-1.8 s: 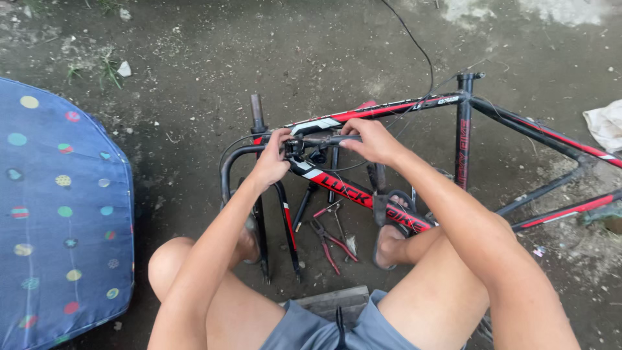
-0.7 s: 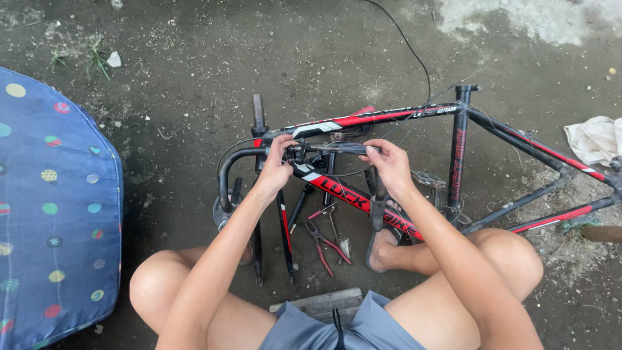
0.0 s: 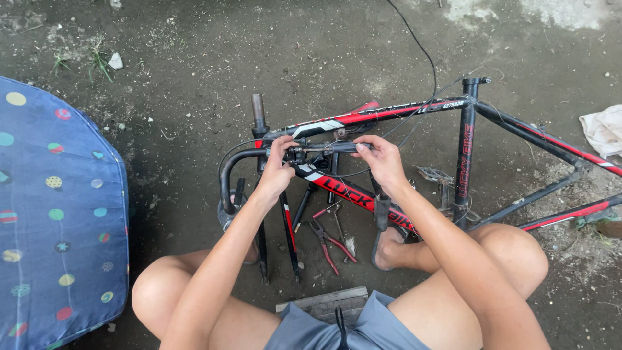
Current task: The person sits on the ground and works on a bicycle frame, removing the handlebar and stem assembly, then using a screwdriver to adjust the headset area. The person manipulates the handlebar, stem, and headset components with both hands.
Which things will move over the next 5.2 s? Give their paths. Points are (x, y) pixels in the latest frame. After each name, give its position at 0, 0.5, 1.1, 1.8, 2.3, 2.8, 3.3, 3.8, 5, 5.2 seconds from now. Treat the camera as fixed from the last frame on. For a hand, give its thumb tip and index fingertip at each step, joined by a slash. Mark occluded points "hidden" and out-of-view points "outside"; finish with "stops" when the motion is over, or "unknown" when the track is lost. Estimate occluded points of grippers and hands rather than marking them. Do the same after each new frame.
left hand: (292, 176)/(293, 139) (292, 176)/(293, 138) (294, 174)/(294, 138) (296, 172)/(304, 147) stops
right hand: (359, 147)/(355, 142) (358, 149)/(354, 144) (360, 134)/(363, 150) (354, 142)/(356, 139) (351, 144)/(352, 142) (357, 134)/(359, 145) (356, 137)/(359, 151) (357, 142)/(361, 158) (353, 140)/(357, 151) (353, 138)/(353, 138)

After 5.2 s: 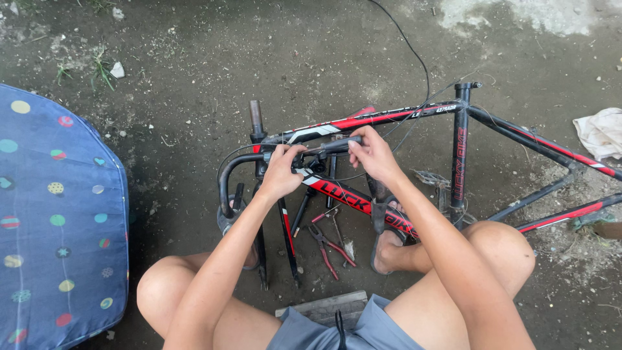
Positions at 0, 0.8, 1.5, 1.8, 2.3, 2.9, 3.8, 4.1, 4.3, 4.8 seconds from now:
left hand: (296, 176)/(305, 151) (297, 177)/(306, 151) (296, 174)/(305, 150) (297, 176)/(304, 145) (297, 175)/(305, 149) (299, 175)/(308, 148) (307, 155)/(307, 152) (310, 161)/(308, 154) (307, 158)/(308, 153) (307, 155)/(307, 152)
right hand: (351, 141)/(351, 141) (353, 148)/(358, 169) (354, 139)/(352, 141) (357, 137)/(362, 156) (358, 132)/(361, 153) (355, 135)/(363, 156) (356, 136)/(358, 158) (359, 135)/(360, 154) (358, 139)/(358, 158) (360, 135)/(359, 149)

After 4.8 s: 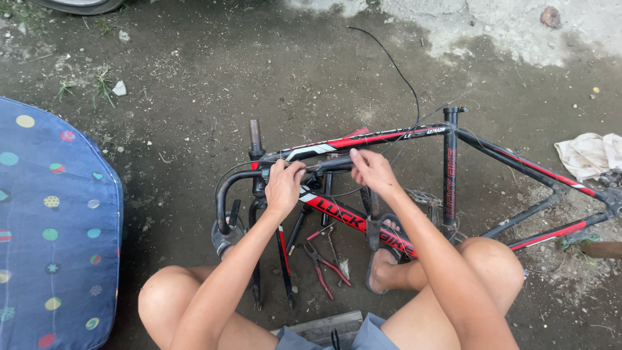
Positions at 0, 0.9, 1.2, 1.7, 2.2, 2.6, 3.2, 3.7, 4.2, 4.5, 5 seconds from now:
left hand: (304, 171)/(304, 168) (304, 172)/(305, 169) (307, 174)/(306, 166) (308, 173)/(306, 168) (307, 173)/(307, 168) (308, 175)/(307, 166) (306, 185)/(303, 157) (305, 172)/(304, 167) stops
right hand: (353, 152)/(352, 166) (348, 159)/(352, 173) (349, 154)/(355, 171) (349, 157)/(354, 170) (350, 152)/(356, 173) (350, 152)/(356, 167) (351, 152)/(357, 166) (342, 162)/(346, 154) (347, 155)/(348, 151) (352, 152)/(357, 174) (351, 154)/(355, 155)

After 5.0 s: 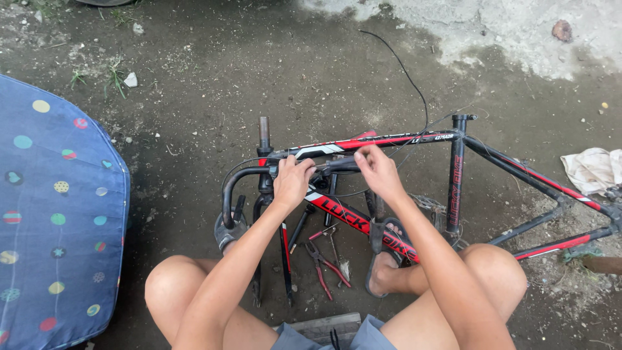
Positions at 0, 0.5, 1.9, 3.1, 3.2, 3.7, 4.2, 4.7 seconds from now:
left hand: (314, 170)/(313, 166) (314, 169)/(314, 167) (314, 171)/(314, 167) (314, 171)/(314, 167) (314, 170)/(314, 167) (316, 174)/(315, 167) (315, 172)/(313, 167) (316, 189)/(313, 162)
right hand: (359, 155)/(363, 156) (356, 158)/(357, 156) (359, 159)/(361, 158) (359, 162)/(360, 155) (359, 161)/(359, 160) (359, 155)/(363, 168) stops

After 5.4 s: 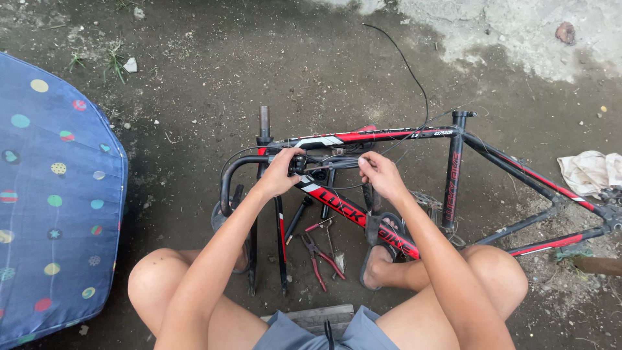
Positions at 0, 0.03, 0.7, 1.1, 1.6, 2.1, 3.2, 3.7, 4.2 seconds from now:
left hand: (300, 180)/(302, 154) (300, 180)/(303, 154) (299, 180)/(306, 156) (300, 180)/(306, 156) (302, 180)/(308, 155) (313, 162)/(310, 161) stops
right hand: (361, 161)/(359, 165) (360, 162)/(358, 165) (361, 156)/(357, 157) (362, 155)/(358, 156) (355, 162)/(354, 156) (357, 156)/(358, 159) (365, 151)/(365, 167) (363, 151)/(361, 167) (353, 155)/(358, 148)

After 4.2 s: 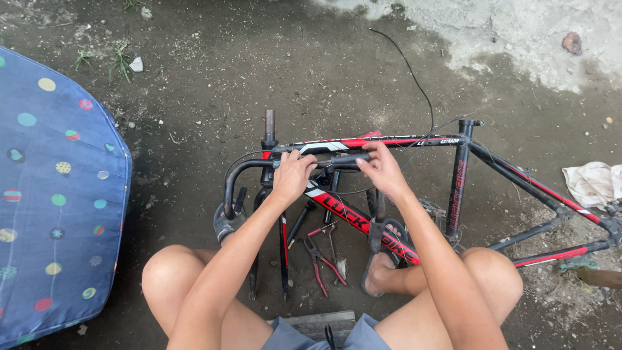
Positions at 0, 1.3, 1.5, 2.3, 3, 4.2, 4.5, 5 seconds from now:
right hand: (358, 159)/(363, 152) (361, 156)/(362, 156) (367, 157)/(369, 176) (364, 154)/(362, 158) (367, 155)/(367, 175) (363, 157)/(363, 166) (363, 156)/(365, 176) (357, 157)/(363, 155)

